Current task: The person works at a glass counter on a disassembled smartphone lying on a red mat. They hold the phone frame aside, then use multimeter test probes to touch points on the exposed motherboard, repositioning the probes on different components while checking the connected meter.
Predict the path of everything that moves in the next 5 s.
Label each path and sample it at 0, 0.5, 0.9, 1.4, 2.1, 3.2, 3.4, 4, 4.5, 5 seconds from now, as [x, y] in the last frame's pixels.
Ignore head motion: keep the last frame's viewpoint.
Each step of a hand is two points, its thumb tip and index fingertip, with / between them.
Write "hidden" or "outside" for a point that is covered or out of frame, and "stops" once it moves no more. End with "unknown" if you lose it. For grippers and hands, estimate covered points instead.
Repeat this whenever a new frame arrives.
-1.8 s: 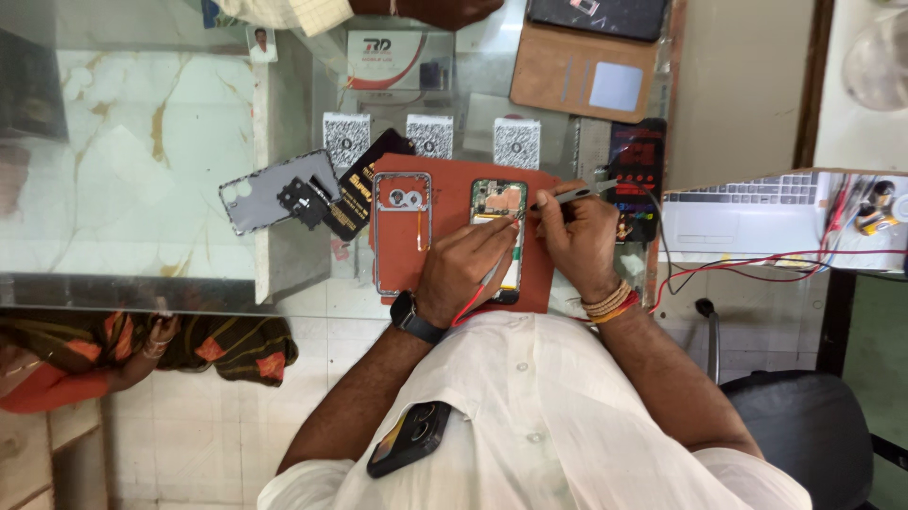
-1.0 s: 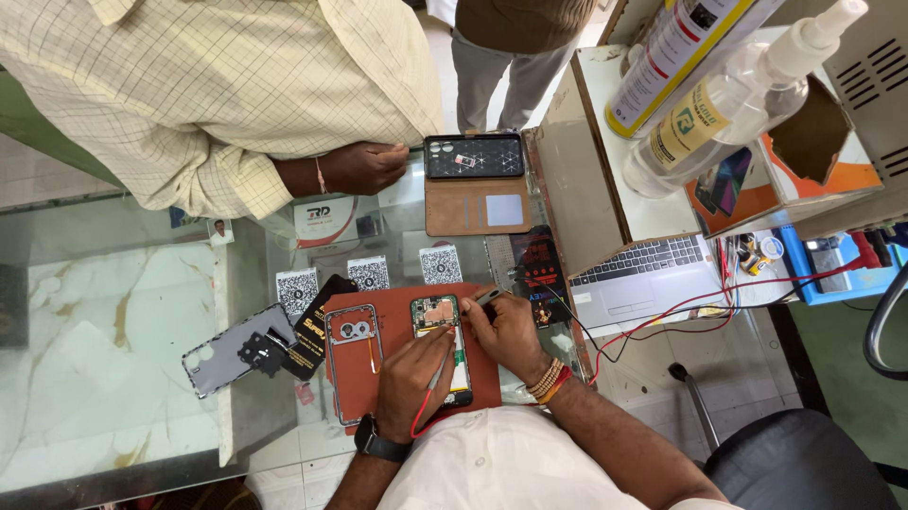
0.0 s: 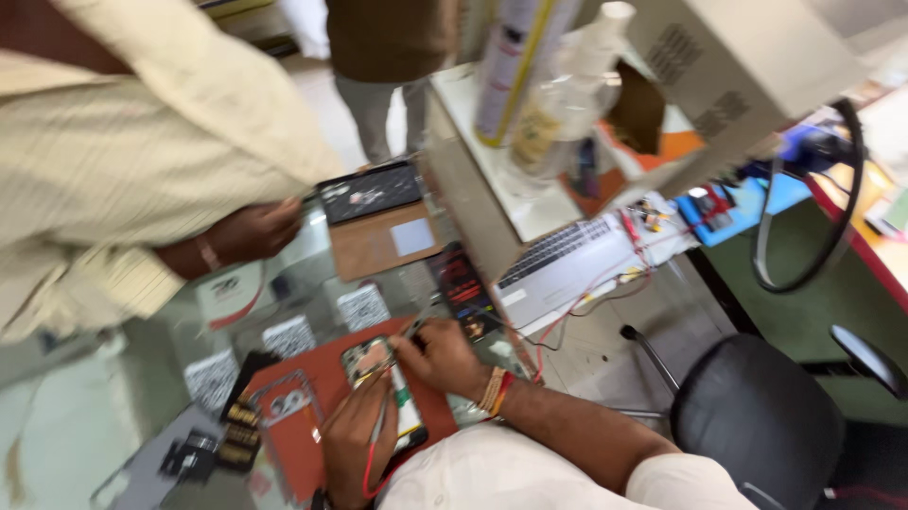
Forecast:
grey test probe with black lead: [410, 331] [413, 328] [410, 328] [412, 331] [411, 330] [415, 331] [427, 321] stops

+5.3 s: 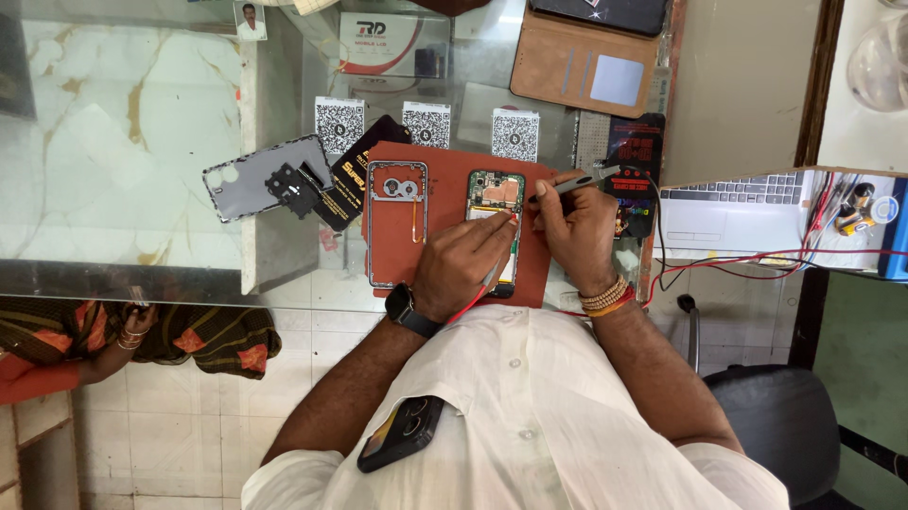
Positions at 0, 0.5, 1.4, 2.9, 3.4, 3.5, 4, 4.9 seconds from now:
grey test probe with black lead: [575, 183] [575, 183] [576, 186] [551, 192] [566, 189] [571, 187] stops

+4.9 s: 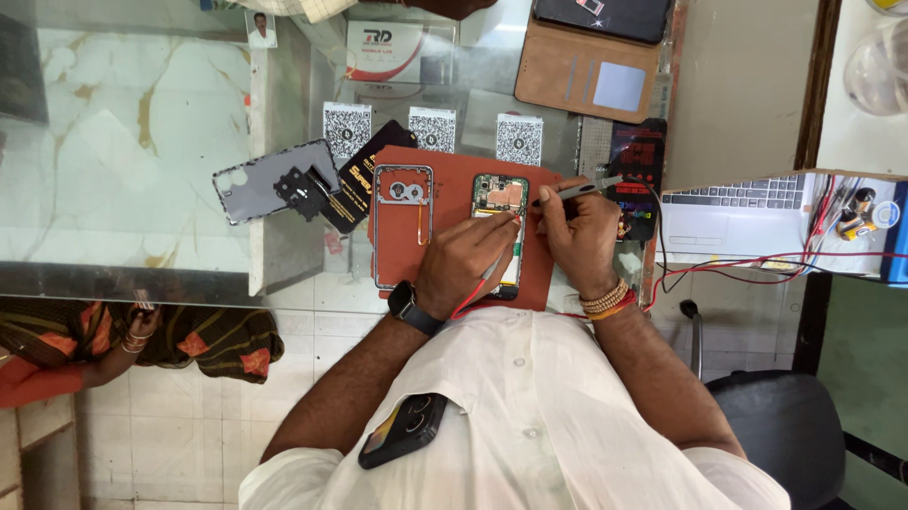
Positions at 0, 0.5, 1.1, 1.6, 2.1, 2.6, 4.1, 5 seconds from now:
grey test probe with black lead: [577, 190] [583, 186] [582, 187] [582, 186] [562, 193] stops

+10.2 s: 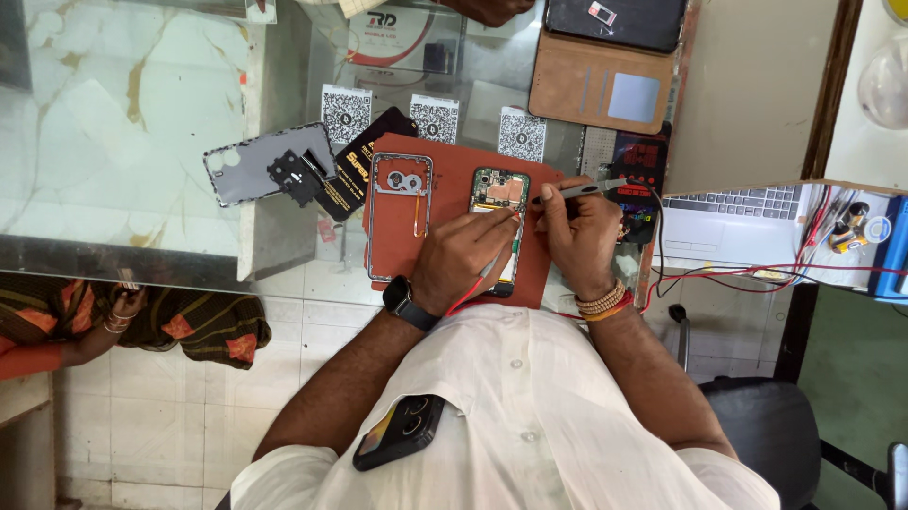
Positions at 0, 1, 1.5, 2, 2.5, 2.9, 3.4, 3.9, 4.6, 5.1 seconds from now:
grey test probe with red lead: [492, 261] [494, 261] [493, 262] [492, 265] [494, 263] [494, 262] [478, 267] [471, 264] stops
grey test probe with black lead: [579, 190] [582, 189] [582, 190] [579, 190] [579, 189] [578, 190] [558, 193] [551, 193] stops
right hand: [546, 184]/[545, 196] [546, 185]/[547, 196] [546, 186]/[545, 197] [544, 185]/[543, 197] [544, 186]/[542, 200] [543, 184]/[543, 196] [531, 190]/[538, 200] [527, 195]/[536, 213] stops

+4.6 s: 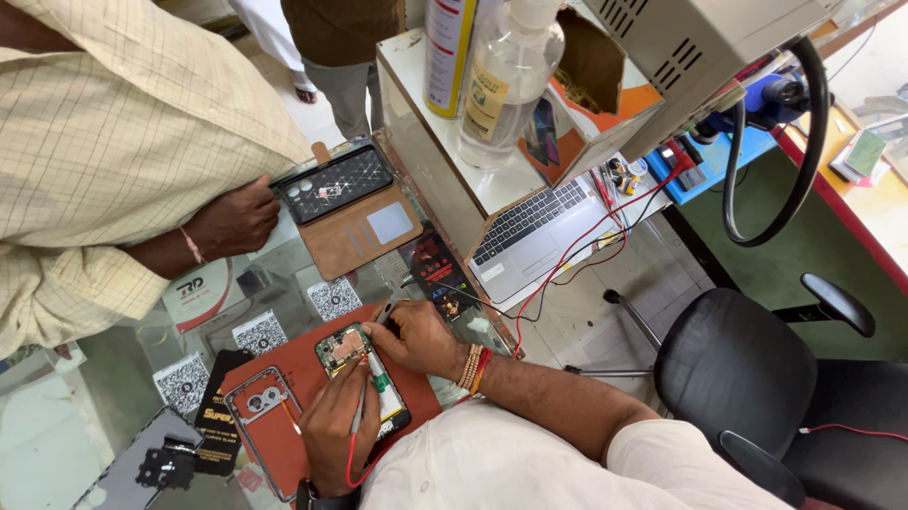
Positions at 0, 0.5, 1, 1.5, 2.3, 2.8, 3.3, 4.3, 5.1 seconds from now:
grey test probe with black lead: [384, 313] [384, 314] [386, 312] [386, 311] [409, 300] [403, 300] stops

